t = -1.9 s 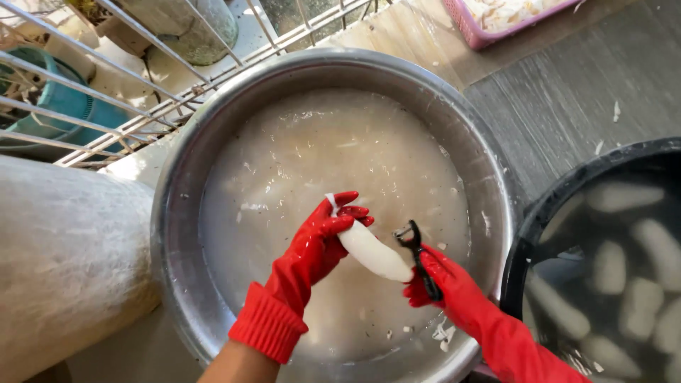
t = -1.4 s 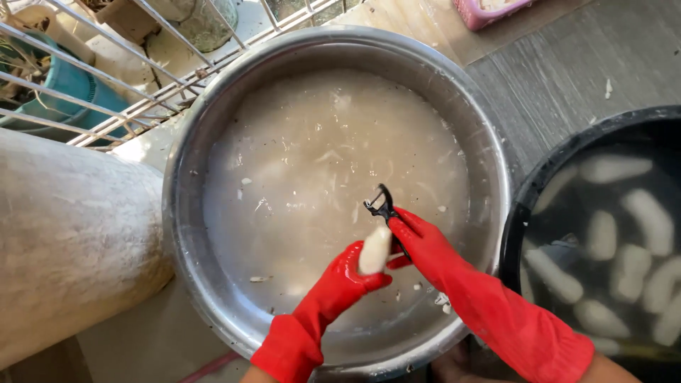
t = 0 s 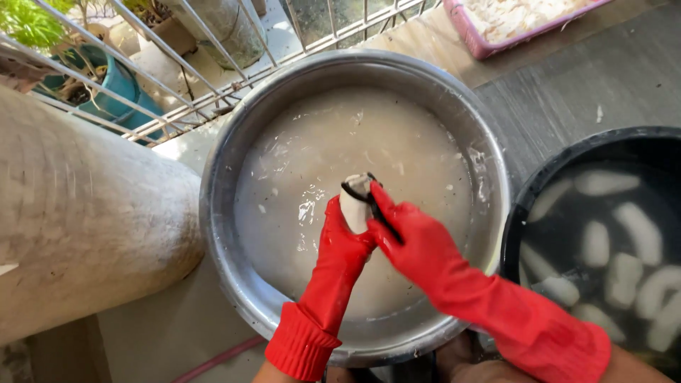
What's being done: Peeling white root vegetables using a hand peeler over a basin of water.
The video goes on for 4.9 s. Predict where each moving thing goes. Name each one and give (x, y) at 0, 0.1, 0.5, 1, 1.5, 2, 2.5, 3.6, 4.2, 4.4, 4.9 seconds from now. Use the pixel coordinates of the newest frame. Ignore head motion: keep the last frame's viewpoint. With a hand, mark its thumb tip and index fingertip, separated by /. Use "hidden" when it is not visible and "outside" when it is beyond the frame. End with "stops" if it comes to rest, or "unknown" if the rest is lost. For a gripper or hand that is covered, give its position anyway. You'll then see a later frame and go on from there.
black hand peeler: (369, 200) (374, 224) (393, 201) (391, 233) (414, 193) (421, 187) (405, 234) (434, 229) (430, 253) (432, 250) (393, 271)
small tapered white root vegetable: (355, 205) (346, 193) (351, 170) (356, 175) (363, 198) (393, 244) (371, 206) (341, 235) (360, 290) (370, 277) (364, 253)
left hand: (382, 222)/(361, 191) (376, 215)/(345, 190) (383, 205)/(335, 141) (400, 209)/(338, 145) (404, 252)/(343, 168) (413, 261)/(390, 201) (395, 248)/(355, 173) (350, 248)/(331, 226) (360, 270)/(376, 270) (363, 254)/(386, 261) (390, 277)/(371, 242)
right hand: (372, 227)/(374, 190) (376, 250)/(375, 228) (397, 232)/(392, 189) (392, 267)/(393, 232) (412, 224)/(416, 180) (420, 215)/(425, 175) (411, 271)/(406, 227) (438, 248)/(437, 223) (433, 275)/(435, 243) (432, 271)/(435, 240) (408, 289)/(395, 266)

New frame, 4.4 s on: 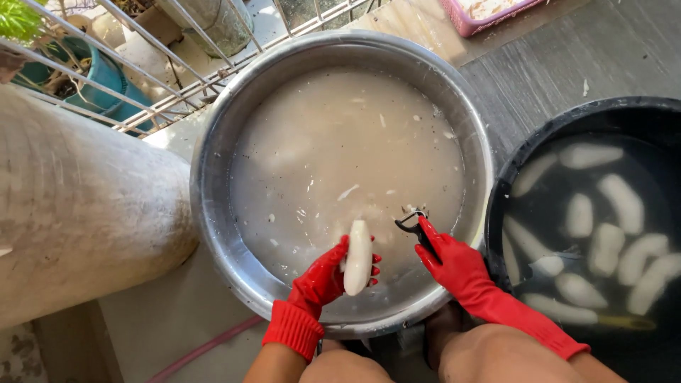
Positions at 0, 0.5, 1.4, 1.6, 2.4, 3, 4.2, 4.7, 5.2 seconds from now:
black hand peeler: (417, 229) (378, 250) (374, 229) (379, 223) (412, 222) (377, 214) (431, 208) (433, 208) (386, 231)
small tapered white root vegetable: (358, 257) (348, 233) (352, 221) (355, 220) (346, 264) (356, 218) hidden (365, 241) (357, 219)
left hand: (349, 235)/(373, 241) (374, 254)/(356, 223) (378, 247)/(370, 210) (377, 245)/(360, 203) (361, 246)/(350, 245) (355, 211)/(363, 206) (408, 214)/(405, 210) (368, 211)/(377, 216) (361, 201)/(355, 204)
right hand: (418, 249)/(420, 220) (393, 266)/(381, 245) (376, 252)/(374, 222) (382, 246)/(379, 214) (411, 237)/(414, 224) (380, 236)/(379, 205) (436, 234)/(438, 205) (435, 227)/(438, 199) (392, 248)/(387, 225)

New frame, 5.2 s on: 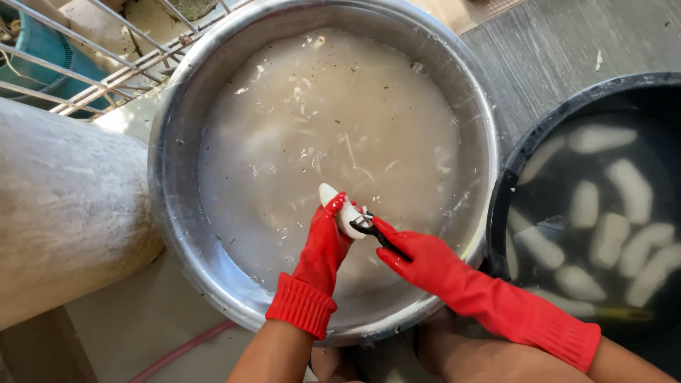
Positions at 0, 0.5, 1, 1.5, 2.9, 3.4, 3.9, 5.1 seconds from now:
black hand peeler: (373, 231) (400, 234) (395, 235) (400, 230) (403, 227) (402, 225) (428, 142) (401, 163)
small tapered white root vegetable: (343, 212) (372, 203) (403, 194) (568, 238) stops
long curved white root vegetable: hidden hidden hidden hidden (355, 188) (363, 181) (356, 131) (324, 121)
left hand: (346, 195)/(340, 197) (345, 255)/(325, 233) (438, 214)/(428, 182) (345, 200)/(337, 184) (360, 212)/(349, 196) (368, 200)/(370, 186) (365, 206)/(350, 152) (373, 201)/(350, 155)
right hand: (380, 251)/(375, 223) (405, 254)/(408, 238) (402, 251)/(403, 233) (408, 251)/(403, 222) (411, 248)/(406, 216) (410, 247)/(406, 216) (430, 176)/(432, 145) (395, 251)/(417, 130)

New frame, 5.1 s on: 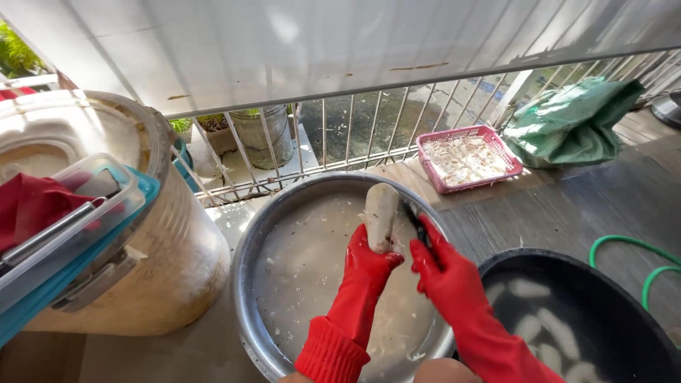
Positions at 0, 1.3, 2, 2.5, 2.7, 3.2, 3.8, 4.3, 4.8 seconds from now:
black hand peeler: (416, 222) (403, 259) (417, 251) (437, 235) (430, 238) (415, 255) (435, 208) (411, 241) (399, 263)
long curved white root vegetable: (381, 216) (382, 211) (398, 218) (398, 221) (400, 222) (391, 212) (400, 218) (393, 215) (375, 208)
left hand: (397, 253)/(388, 233) (380, 232)/(391, 231) (419, 264)/(403, 235) (396, 255)/(387, 237) (393, 256)/(390, 239) (374, 245)/(377, 223) (372, 242)/(379, 229) (385, 245)/(382, 235) (388, 246)/(376, 228)
right hand: (413, 248)/(421, 216) (405, 281)/(412, 241) (416, 272)/(424, 241) (431, 261)/(438, 235) (427, 259)/(437, 231) (413, 274)/(419, 246) (427, 234)/(440, 204) (407, 262)/(421, 226) (397, 286)/(406, 250)

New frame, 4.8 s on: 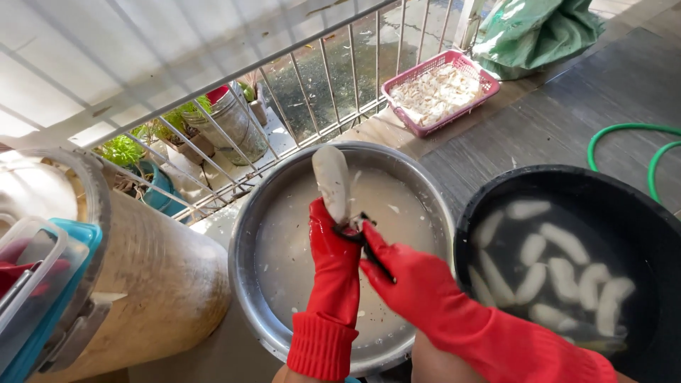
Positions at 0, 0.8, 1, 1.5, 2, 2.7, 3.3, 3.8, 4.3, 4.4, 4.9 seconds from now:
black hand peeler: (360, 238) (361, 211) (365, 191) (383, 193) (378, 181) (352, 223) (374, 193) (363, 220) (360, 211) (357, 226) (364, 203)
long curved white root vegetable: (334, 186) (331, 190) (339, 191) (328, 199) (339, 210) (339, 195) (346, 210) (343, 199) (345, 189) (341, 201) (348, 191)
left hand: (357, 220)/(341, 205) (347, 230)/(333, 205) (350, 226)/(338, 202) (357, 246)/(342, 218) (349, 206)/(355, 218) (332, 203)/(331, 202) (333, 205)/(339, 205) (331, 202)/(339, 201) (337, 200)/(335, 202) (327, 202)/(327, 202) (337, 197)/(346, 200)
right hand: (364, 261)/(364, 223) (363, 223)/(369, 197) (364, 218)/(370, 185) (383, 216)/(381, 196) (375, 197)/(383, 186) (356, 241)/(364, 211) (369, 218)/(379, 195) (361, 237)/(369, 210) (366, 236)/(370, 204) (367, 243)/(366, 211) (367, 226)/(371, 200)

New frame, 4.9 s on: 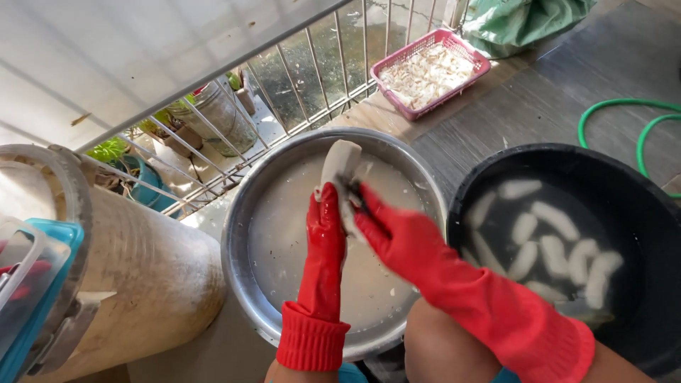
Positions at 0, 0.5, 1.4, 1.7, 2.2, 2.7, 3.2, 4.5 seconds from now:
black hand peeler: (355, 195) (357, 195) (381, 185) (355, 217) (380, 178) (358, 193) (365, 192) (347, 208)
long curved white root vegetable: (339, 183) (339, 191) (340, 198) (332, 197) (346, 198) (325, 207) stops
left hand: (328, 189)/(338, 192) (330, 191)/(328, 190) (322, 189)/(353, 205) (321, 191)/(347, 211) (351, 214)/(347, 206) (346, 226)/(333, 208) (345, 207)/(329, 193) (351, 227)/(342, 193)
right hand: (359, 218)/(363, 191) (365, 225)/(365, 198) (379, 216)/(378, 185) (366, 237)/(360, 201) (378, 219)/(377, 180) (382, 212)/(371, 191) (382, 219)/(389, 212) (365, 233)/(360, 206)

